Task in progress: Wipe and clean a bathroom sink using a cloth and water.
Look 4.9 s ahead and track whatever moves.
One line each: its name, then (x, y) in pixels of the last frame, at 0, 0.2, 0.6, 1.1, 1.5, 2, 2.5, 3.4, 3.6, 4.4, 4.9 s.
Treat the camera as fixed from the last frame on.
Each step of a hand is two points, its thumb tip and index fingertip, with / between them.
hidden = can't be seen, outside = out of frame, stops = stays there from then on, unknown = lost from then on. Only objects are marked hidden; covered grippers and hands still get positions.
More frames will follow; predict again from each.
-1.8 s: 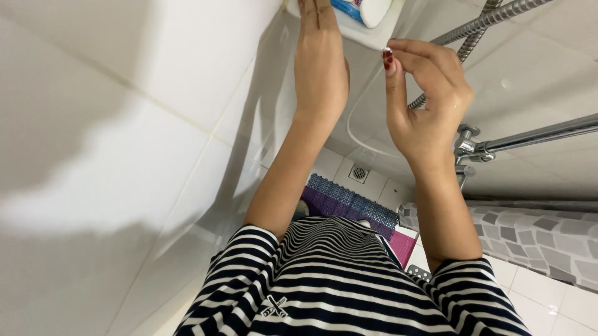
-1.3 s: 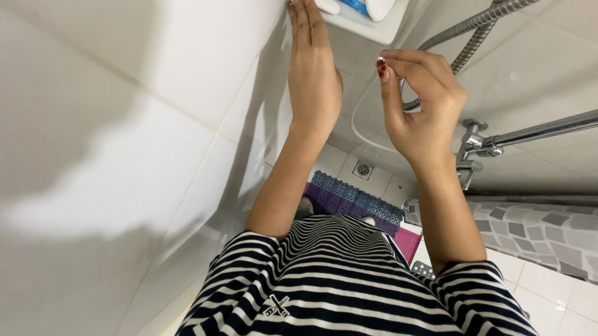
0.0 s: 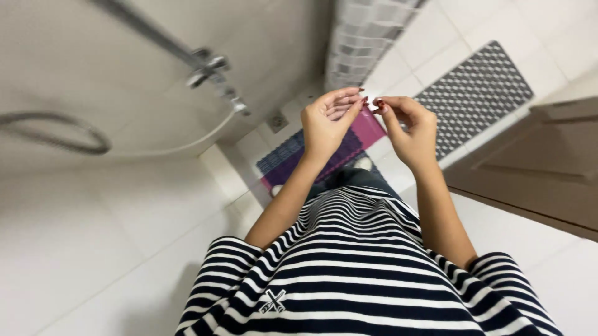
left hand: (358, 103)/(356, 89) (435, 103)/(434, 86) (504, 59)/(510, 41) outside outside outside outside outside outside outside outside
right hand: (383, 107)/(380, 100) (455, 99)/(466, 94) (531, 69)/(543, 67) outside outside unknown

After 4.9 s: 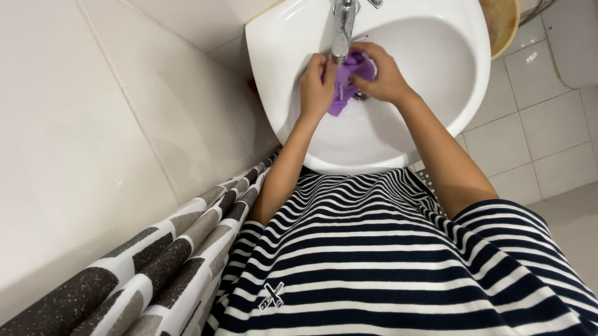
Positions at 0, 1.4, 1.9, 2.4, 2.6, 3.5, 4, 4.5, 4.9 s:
purple cloth: (349, 79) (366, 84) (350, 87) (353, 95) hidden hidden (315, 111) (353, 109) (391, 89)
chrome faucet lever: (376, 3) (376, 3) (376, 3) (376, 3) (376, 3) (376, 3) (329, 5) outside outside
left hand: (333, 64)/(331, 64) (367, 98)/(364, 64) (323, 57)/(353, 60) (350, 75)/(350, 78) (380, 106)/(366, 101) (346, 100)/(343, 116) (280, 83)/(302, 103) (340, 83)/(330, 64) (352, 82)/(376, 85)
right hand: (354, 72)/(353, 48) (384, 60)/(373, 60) (334, 89)/(344, 74) (351, 65)/(345, 67) (331, 65)/(336, 80) (362, 42)/(366, 17) (330, 28)/outside (380, 79)/(349, 86) (369, 79)/(382, 71)

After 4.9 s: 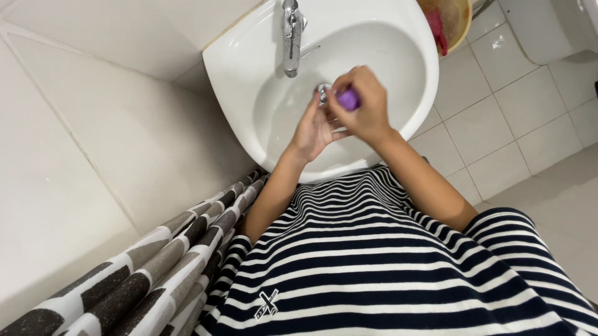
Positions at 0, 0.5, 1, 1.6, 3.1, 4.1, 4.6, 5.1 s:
purple cloth: (348, 99) (345, 99) (361, 100) (380, 102) outside (502, 29) (579, 3) outside
left hand: (319, 94)/(343, 93) (314, 79)/(326, 75) (390, 129)/(382, 128) (383, 53)/(383, 53) outside (481, 22)/(483, 15) (496, 35)/(502, 25) outside
right hand: (331, 90)/(341, 81) (337, 97)/(339, 89) (330, 101)/(313, 105) (393, 85)/(370, 86) unknown

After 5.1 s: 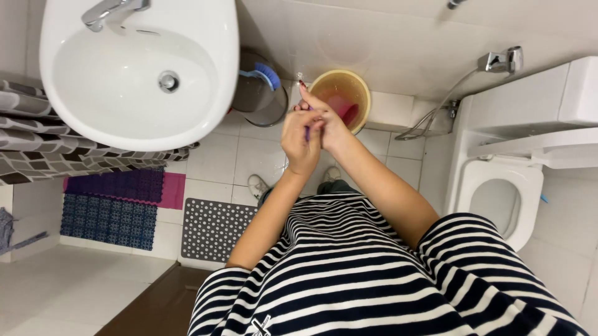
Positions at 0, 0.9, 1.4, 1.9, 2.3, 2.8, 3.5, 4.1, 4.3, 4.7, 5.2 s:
purple cloth: (307, 131) hidden hidden (110, 63) (49, 72) (87, 81) (47, 85) (95, 86) (106, 86) (130, 87) (94, 97)
left hand: (319, 119)/(315, 113) (199, 115)/(197, 105) (194, 104)/(196, 107) (93, 74)/(90, 54) (119, 58)/(150, 90) (128, 49)/(144, 64) (31, 156)/(24, 118) (157, 153)/(153, 134) (169, 139)/(168, 136) (150, 140)/(144, 121) (88, 99)/(95, 80)
right hand: (305, 86)/(307, 105) (134, 108)/(169, 114) (114, 79)/(144, 89) (138, 59)/(137, 56) (41, 60)/(53, 57) (11, 55)/(25, 57) (57, 40)/(65, 77) (95, 65)/(115, 94) (116, 63)/(135, 91) (99, 43)/(104, 71) (98, 98)/(106, 82)

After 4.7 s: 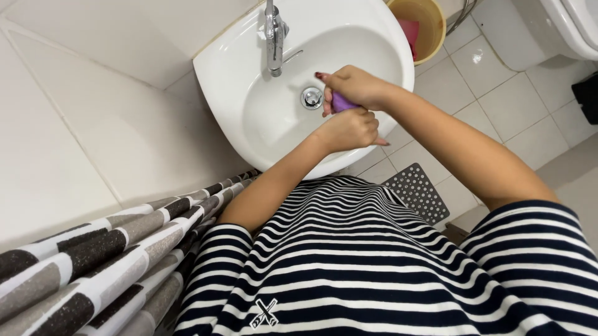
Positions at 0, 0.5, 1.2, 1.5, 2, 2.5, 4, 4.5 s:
purple cloth: (343, 103) (358, 114) (340, 128) (337, 149) (386, 152) (370, 120) (367, 30) (327, 20)
left hand: (373, 141)/(353, 132) (344, 126)/(344, 103) (341, 118)/(328, 117) (364, 131)/(346, 120) (372, 136)/(358, 97) (348, 126)/(346, 104) (263, 124)/(265, 108) (243, 134)/(241, 117)
right hand: (321, 74)/(329, 100) (380, 102)/(363, 93) (384, 125)/(378, 117) (345, 154)/(345, 124) (406, 163)/(419, 151) (370, 115)/(391, 108) (339, 12)/outside (313, 43)/(309, 13)

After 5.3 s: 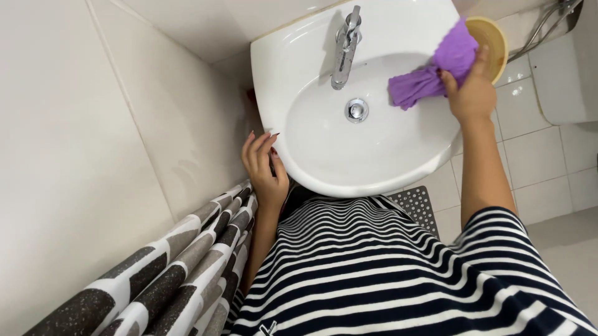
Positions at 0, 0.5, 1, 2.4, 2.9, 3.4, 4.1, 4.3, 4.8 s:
purple cloth: (439, 71) (386, 156) (266, 72) (278, 107) (316, 83) (367, 36) (316, 134) (352, 98) (331, 75)
left hand: (273, 154)/(275, 137) (278, 142)/(267, 123) (272, 171)/(260, 150) (279, 147)/(270, 127) (270, 142)/(260, 124) (272, 131)/(258, 115) (265, 127)/(247, 115) stops
right hand: (440, 76)/(481, 44) (366, 171)/(375, 155) (250, 114)/(254, 76) (271, 139)/(274, 107) (369, 78)/(357, 61) (357, 47)/(372, 19) (346, 118)/(338, 123) (373, 90)/(376, 67) (330, 59)/(318, 54)

